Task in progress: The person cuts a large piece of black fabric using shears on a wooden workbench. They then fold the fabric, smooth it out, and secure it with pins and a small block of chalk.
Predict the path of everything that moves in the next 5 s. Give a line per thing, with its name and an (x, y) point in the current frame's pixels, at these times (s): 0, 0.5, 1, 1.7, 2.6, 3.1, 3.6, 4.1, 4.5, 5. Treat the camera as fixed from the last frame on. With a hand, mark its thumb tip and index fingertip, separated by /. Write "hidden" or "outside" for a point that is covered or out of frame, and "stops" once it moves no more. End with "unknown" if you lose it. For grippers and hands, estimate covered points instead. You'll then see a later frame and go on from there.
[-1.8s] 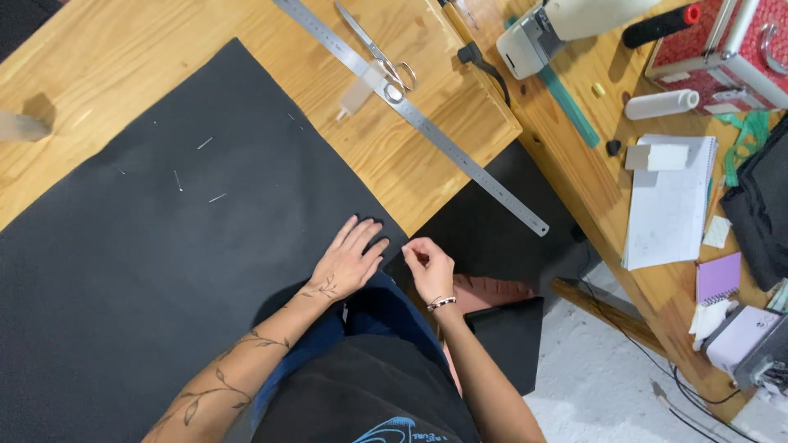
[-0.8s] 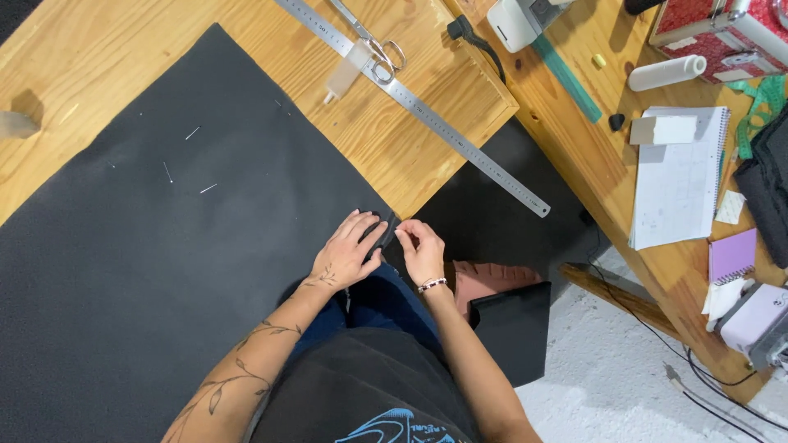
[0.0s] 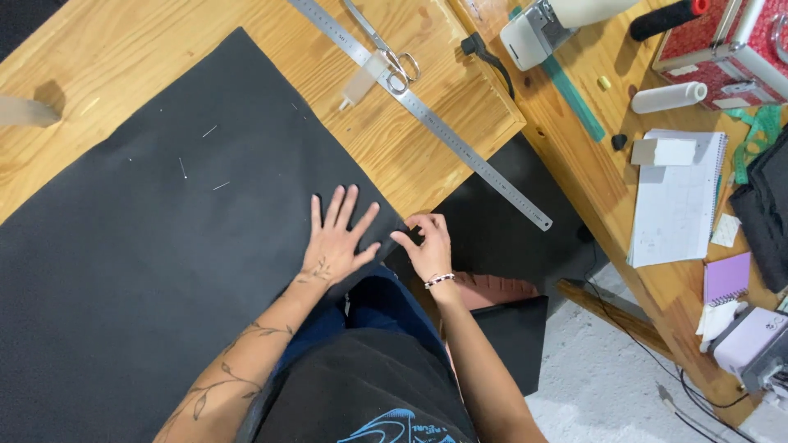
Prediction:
large black fabric sheet: (148, 265) (152, 272) (164, 278) (164, 278) (184, 266) (184, 263) (167, 286) (149, 301) (137, 315) (175, 289)
silver sewing pin: (209, 130) (209, 130) (209, 130) (226, 125) outside outside outside outside outside outside
left hand: (379, 244)/(380, 205) (349, 176)/(332, 130) (320, 185)/(311, 141) (148, 325)/(96, 330) outside outside outside outside outside outside
right hand: (393, 234)/(407, 225) (400, 232)/(417, 227) (391, 221)/(410, 215) (224, 129)/(232, 122) outside outside outside outside outside (22, 355)/outside

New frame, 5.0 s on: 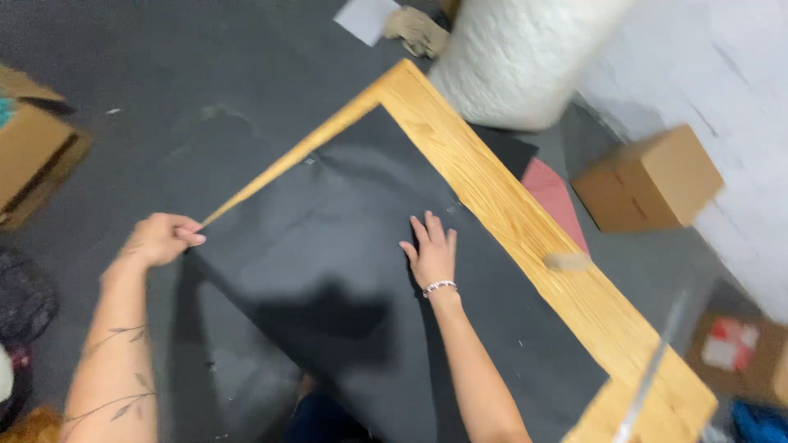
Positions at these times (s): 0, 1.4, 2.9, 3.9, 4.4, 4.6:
large black fabric sheet: (388, 289) (392, 285) (391, 293) (446, 278) (470, 272) (465, 267)
translucent plastic pin case: (568, 262) (568, 262) (568, 262) (636, 427) (633, 414) (633, 414)
left hand: (200, 240)/(200, 230) (201, 246)/(202, 236) (272, 257)/(270, 242) (491, 300)/(492, 263) (509, 288)/(511, 249) (516, 282)/(506, 252)
right hand: (403, 241)/(414, 220) (210, 245)/(206, 240) (390, 264)/(392, 260) (610, 402)/(645, 421) (592, 316)/(609, 323) (569, 298)/(585, 301)

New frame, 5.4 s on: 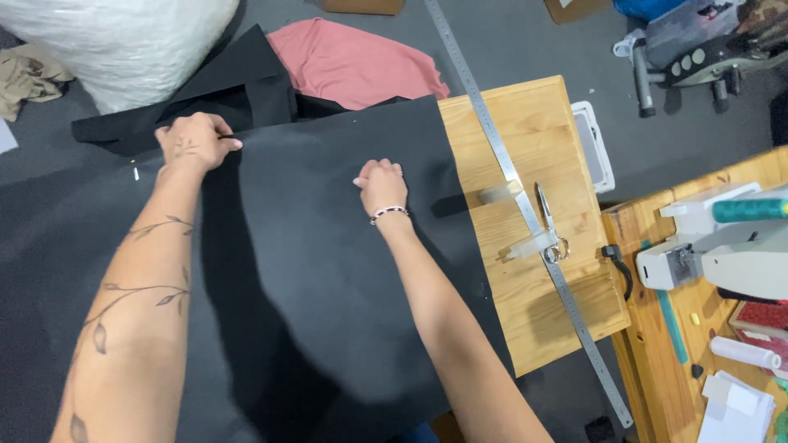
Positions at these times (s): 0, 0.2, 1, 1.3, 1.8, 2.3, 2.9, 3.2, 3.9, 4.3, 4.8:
large black fabric sheet: (246, 289) (255, 263) (269, 259) (306, 285) (372, 322) (347, 349) (365, 329) (365, 329) (369, 334) (380, 344) (292, 340)
silver sewing pin: hidden hidden hidden hidden hidden hidden (510, 345) (512, 342) (508, 334) (510, 329) (499, 311)
left hand: (235, 142)/(230, 137) (218, 110)/(205, 102) (324, 164)/(316, 144) (380, 247)/(368, 210) (494, 310)/(482, 273) (450, 334)/(435, 308) (519, 366)/(514, 334) (526, 380)/(516, 335) (522, 382)/(518, 339) (530, 388)/(521, 347) (372, 334)/(338, 314)
right hand: (357, 182)/(365, 181) (365, 189)/(368, 193) (280, 274)/(279, 277) (420, 281)/(420, 267) (518, 352)/(519, 353) (520, 374)/(522, 373) (515, 348)/(514, 344) (519, 352)/(520, 349) (511, 342)/(511, 339) (524, 337)/(524, 330) (452, 348)/(457, 320)

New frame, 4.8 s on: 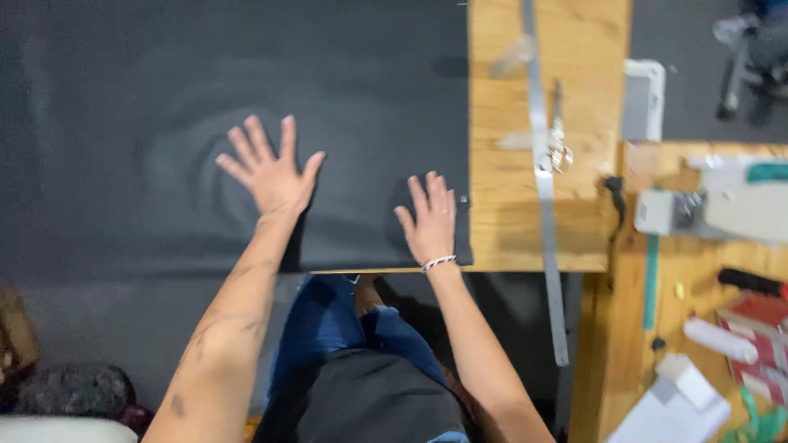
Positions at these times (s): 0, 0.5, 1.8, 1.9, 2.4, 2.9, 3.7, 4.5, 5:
large black fabric sheet: (234, 123) (213, 118) (183, 113) (189, 117) (176, 101) (176, 101) (198, 111) (175, 110) (173, 103)
translucent plastic pin case: (513, 55) (513, 55) (513, 55) (513, 55) (513, 55) (515, 66) (200, 125) (212, 99) (209, 99)
left hand: (320, 156)/(289, 121) (288, 202)/(252, 168) (90, 185)/(34, 161) (67, 189)/(8, 170) (54, 201)/outside (44, 196)/outside (0, 192)/outside outside outside
right hand: (399, 207)/(412, 178) (390, 198)/(414, 162) (393, 195)/(431, 173) (393, 194)/(431, 172) (427, 175)/(453, 165) (504, 62)/(541, 33) (222, 142)/(224, 127) (227, 135)/(231, 125) (220, 123)/(224, 101)

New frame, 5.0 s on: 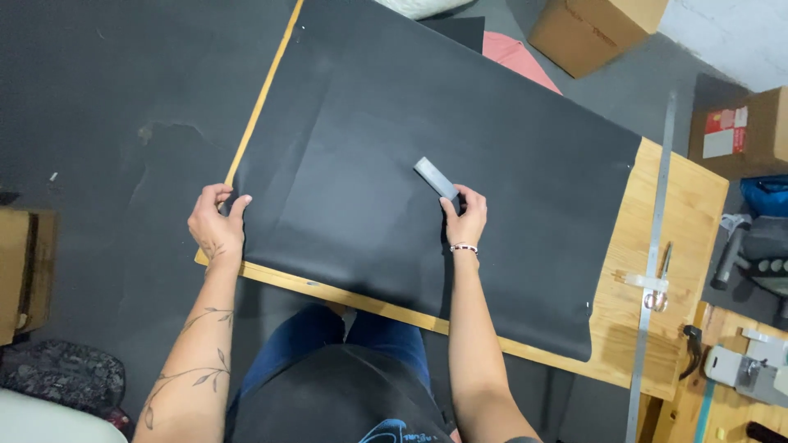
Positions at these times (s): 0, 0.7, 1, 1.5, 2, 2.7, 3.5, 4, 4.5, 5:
translucent plastic pin case: (436, 178) (443, 182) (443, 182) (443, 182) (443, 182) (443, 182) (443, 182) (443, 182) (450, 193) (442, 199)
silver sewing pin: hidden (465, 209) (466, 206) (243, 174) (252, 171) (248, 170) (243, 192) stops
left hand: (247, 197)/(229, 191) (249, 197)/(239, 191) (250, 199)/(242, 192) (251, 197)/(239, 192) (240, 189)/(229, 188) (254, 185)/(242, 179) (242, 220)/(228, 212) (301, 204)/(290, 181) (444, 208)/(468, 183) (440, 205)/(451, 194)
right hand: (442, 200)/(454, 187) (464, 214)/(474, 206) (477, 216)/(480, 219) (248, 157)/(246, 166) (257, 164)/(254, 170) (252, 163)/(250, 168) (300, 158)/(296, 154) (489, 264)/(485, 263) (462, 226)/(471, 222) (457, 217)/(465, 206)

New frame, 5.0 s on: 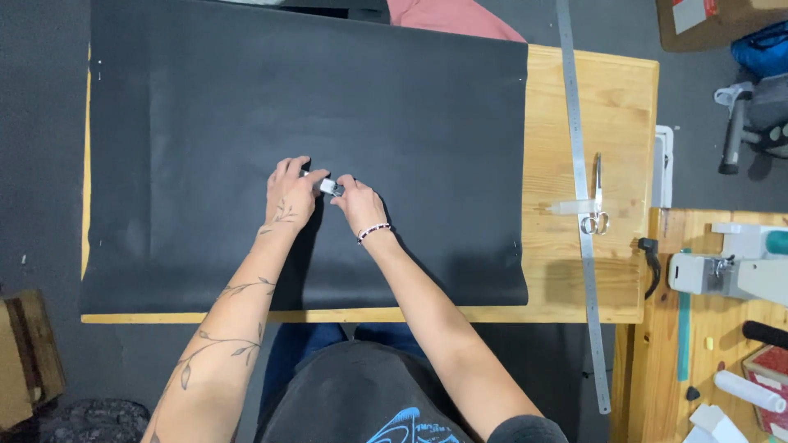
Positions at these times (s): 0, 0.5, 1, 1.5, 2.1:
translucent plastic pin case: (323, 183) (320, 187) (327, 177) (375, 206) (468, 224)
translucent case cap with hang tab: (571, 207) (571, 207) (571, 207) (571, 207) (514, 224)
left hand: (315, 192)/(324, 176) (320, 197)/(326, 181) (343, 187)/(335, 163) (390, 226)/(387, 202) (481, 242)/(475, 212)
right hand: (333, 200)/(340, 186) (337, 196)/(342, 196) (351, 180)/(339, 174) (551, 203)/(553, 183) (518, 229)/(545, 216)

